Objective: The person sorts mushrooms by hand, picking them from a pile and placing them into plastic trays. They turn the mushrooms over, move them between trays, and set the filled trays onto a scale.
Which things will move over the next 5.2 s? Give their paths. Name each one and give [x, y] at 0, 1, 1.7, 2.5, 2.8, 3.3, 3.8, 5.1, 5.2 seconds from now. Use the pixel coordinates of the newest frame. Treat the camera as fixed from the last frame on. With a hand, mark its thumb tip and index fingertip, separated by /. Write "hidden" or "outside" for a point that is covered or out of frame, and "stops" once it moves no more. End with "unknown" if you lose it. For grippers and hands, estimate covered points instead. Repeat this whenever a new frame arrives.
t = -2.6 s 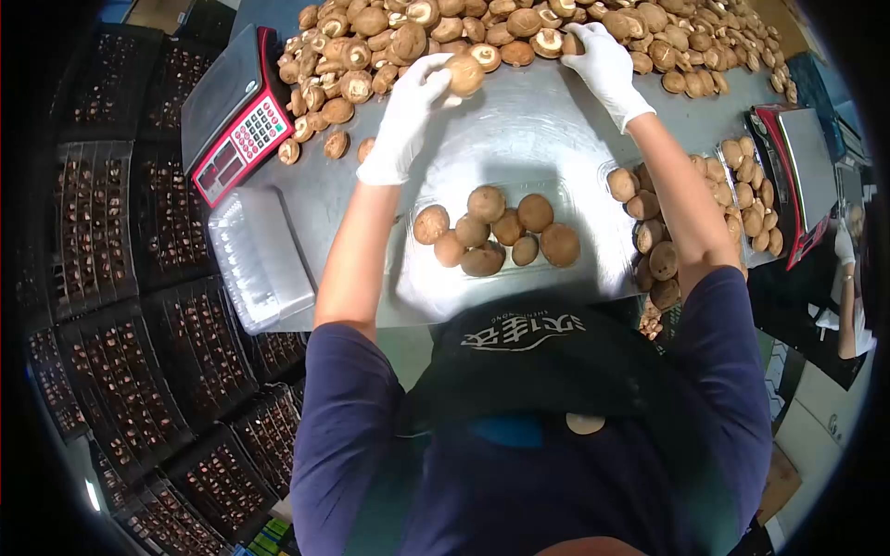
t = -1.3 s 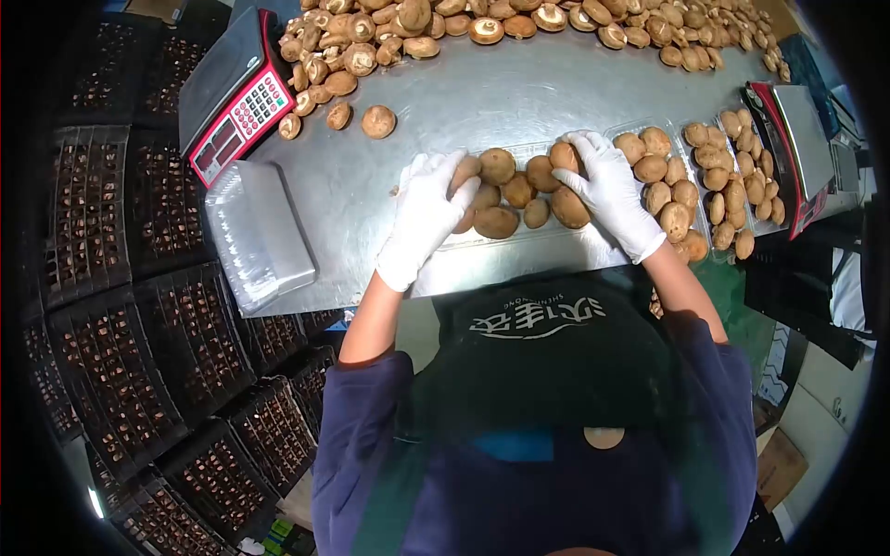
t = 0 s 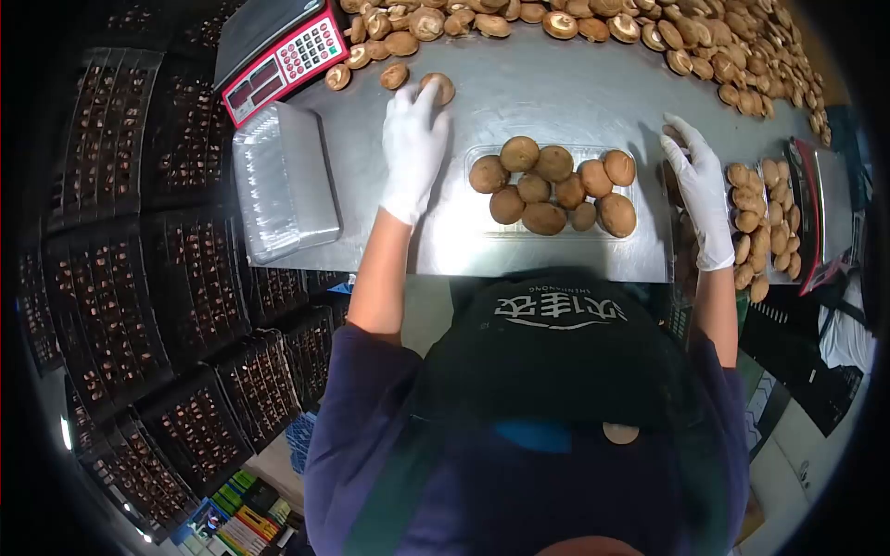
clear plastic tray of mushrooms: [551, 190] [557, 187] [807, 195] [836, 217] stops
clear plastic tray: hidden hidden hidden hidden hidden [310, 165] [546, 167] [557, 152] [557, 152]
brown mushroom: [488, 174] [512, 154] [793, 129] [835, 178] [835, 178] [835, 178] [835, 178] hidden hidden
brown mushroom: [619, 168] [611, 169] [832, 233] [850, 259] [850, 259] [850, 259] hidden hidden hidden
round brown mushroom: [438, 89] [558, 192] [815, 201] [838, 225] [838, 225] [838, 225] [838, 225] hidden hidden
left hand: [443, 113]/[433, 85] [468, 210]/[471, 194] [770, 129]/[770, 118] [375, 66]/[344, 60] [282, 144]/[276, 127] [290, 162]/[280, 150] [526, 213]/[539, 195] [474, 161]/[466, 116] [447, 124]/[441, 90]
right hand: [665, 141]/[668, 121] [625, 201]/[630, 198] [833, 260]/[823, 244] [795, 315]/[794, 301] [761, 253]/[757, 237] [778, 211]/[776, 195] [846, 244]/[857, 219] [513, 170]/[503, 127] [517, 134]/[510, 100]

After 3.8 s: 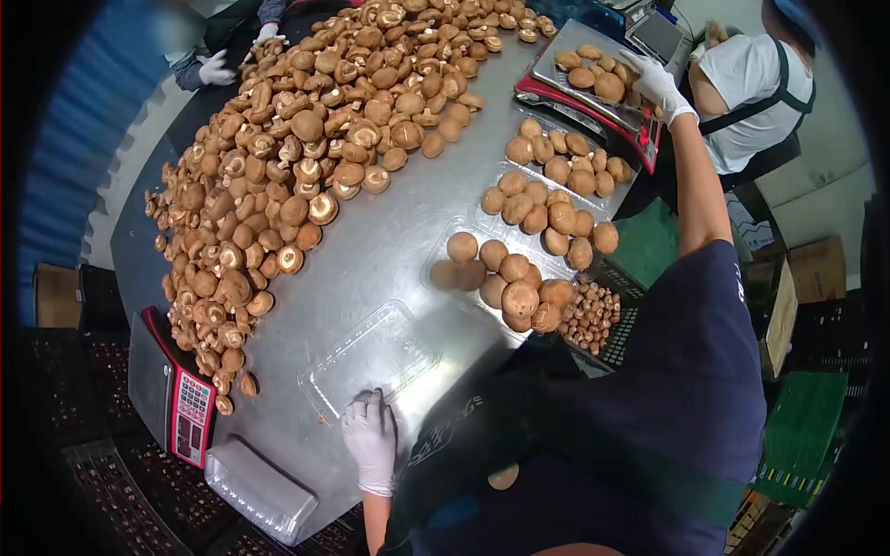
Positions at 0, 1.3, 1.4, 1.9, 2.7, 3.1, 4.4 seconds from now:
clear plastic tray: [370, 364] [377, 343] stops
brown mushroom: hidden hidden hidden [245, 319] [273, 362] [287, 379] [323, 377]
oval brown mushroom: hidden hidden hidden [265, 303] [288, 300] [341, 360] [347, 359]
left hand: [385, 408]/[378, 393] [326, 412]/[296, 392] [294, 402]/[271, 386] [247, 324]/[235, 319] [256, 381]/[260, 363] [269, 398]/[272, 377] [270, 381]/[266, 357]
right hand: [636, 80]/[622, 47] [350, 394]/[319, 377] [327, 376]/[303, 362] [267, 312]/[269, 296] [291, 293]/[288, 298] [352, 364]/[337, 350] [323, 287]/[318, 295]

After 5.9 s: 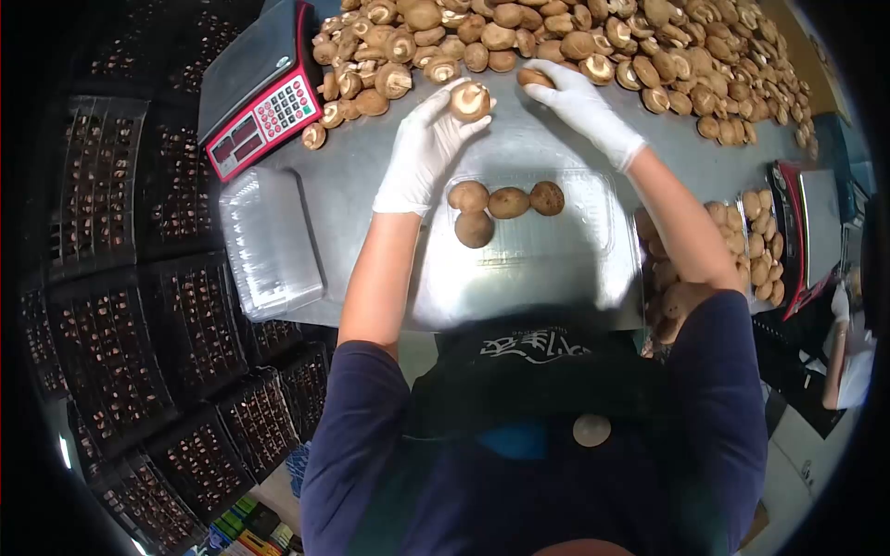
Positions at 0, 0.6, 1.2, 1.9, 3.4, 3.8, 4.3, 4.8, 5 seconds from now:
brown mushroom: [469, 101] [707, 361] hidden hidden hidden hidden hidden hidden hidden
brown mushroom: [535, 79] [742, 350] hidden hidden hidden hidden hidden hidden hidden
small brown mushroom: hidden hidden hidden [589, 87] [694, 411] hidden hidden hidden hidden
brown mushroom: hidden hidden hidden hidden [525, 129] [519, 127] [520, 109] [499, 166] [525, 241]
small brown mushroom: hidden hidden hidden hidden [658, 178] [635, 162] hidden hidden hidden
brown mushroom: hidden hidden hidden hidden [599, 111] [599, 111] [599, 111] [593, 110] [587, 154]
left hand: [448, 91]/[470, 80] [690, 348]/[712, 311] [574, 81]/[566, 66] [597, 100]/[574, 87] [681, 380]/[698, 347] [516, 133]/[513, 105] [496, 86]/[535, 95] [508, 181]/[505, 144] [525, 260]/[529, 213]
right hand: [531, 94]/[529, 72] [733, 355]/[732, 341] [647, 82]/[643, 52] [599, 84]/[591, 53] [744, 308]/[753, 279] [630, 178]/[626, 151] [710, 275]/[714, 244] [597, 117]/[596, 99] [588, 164]/[592, 133]

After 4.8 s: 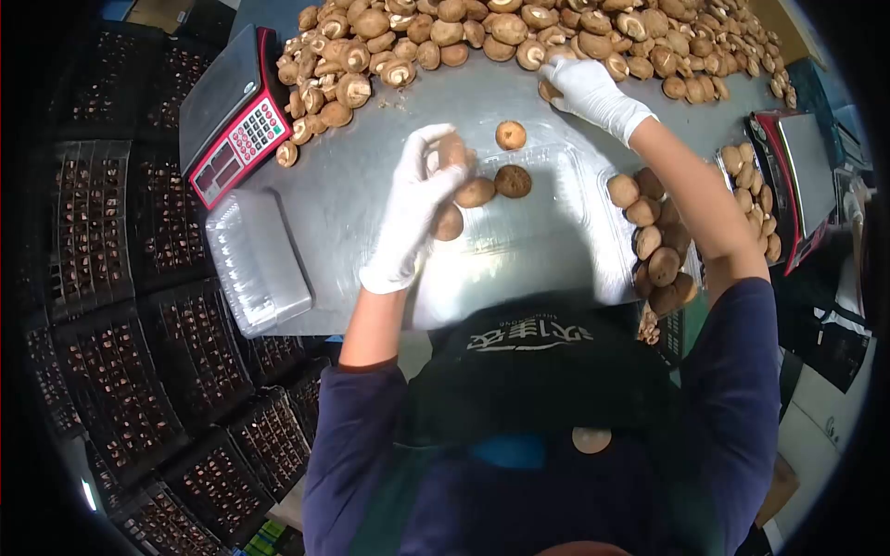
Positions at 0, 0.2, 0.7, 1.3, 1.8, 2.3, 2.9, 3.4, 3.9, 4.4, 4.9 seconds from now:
brown mushroom: [452, 153] [492, 225] stops
brown mushroom: [551, 88] [545, 130] [533, 168] stops
brown mushroom: hidden hidden hidden hidden [510, 72] [517, 68] [484, 69] [464, 113] [442, 168] [418, 229] [495, 218]
brown mushroom: hidden hidden hidden hidden hidden hidden hidden [527, 64] [531, 176] [526, 208] [526, 208]
large brown mushroom: hidden hidden hidden hidden hidden hidden hidden [642, 29] [604, 118] [562, 167] [561, 167]
left hand: [461, 166]/[456, 132] [494, 243]/[491, 195] [514, 136]/[502, 123] [601, 81]/[597, 55] [524, 83]/[514, 63] [508, 49]/[519, 33] [502, 62]/[500, 51] [529, 70]/[524, 43] [523, 194]/[530, 155] [415, 203]/[437, 198] [573, 232]/[578, 202]
right hand: [555, 94]/[551, 76] [548, 139]/[547, 108] [568, 170]/[566, 140] [698, 116]/[695, 97] [554, 84]/[553, 46] [666, 72]/[659, 48] [731, 195]/[731, 173] [636, 47]/[629, 33] [609, 117]/[589, 95] [562, 159]/[565, 136] [629, 180]/[626, 162]

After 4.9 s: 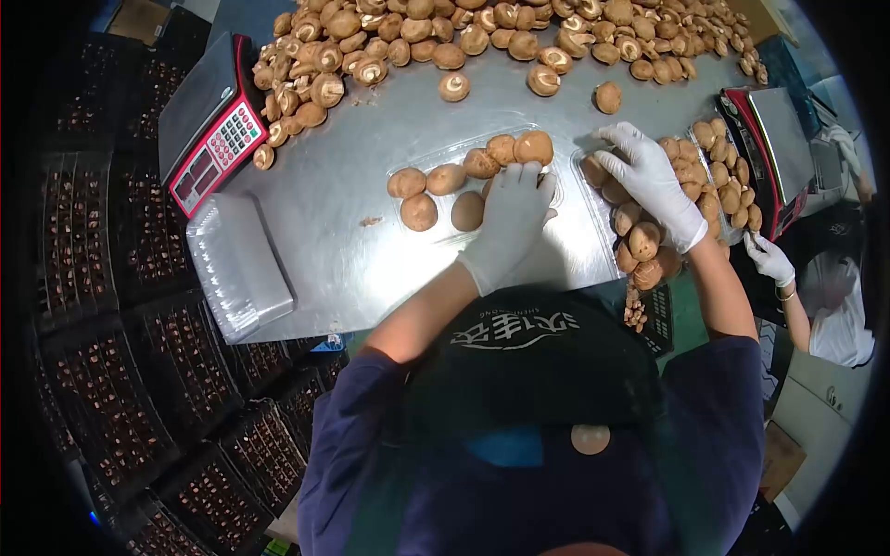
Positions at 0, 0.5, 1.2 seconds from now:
brown mushroom: [472, 206] [536, 196] hidden
brown mushroom: [608, 97] [608, 95] [512, 174]
brown mushroom: [449, 57] [451, 53] [439, 207]
left hand: [550, 213]/[552, 182] [449, 84]/[452, 65] [430, 217]/[424, 189]
right hand: [601, 155]/[597, 139] [607, 102]/[612, 76] [520, 195]/[499, 151]

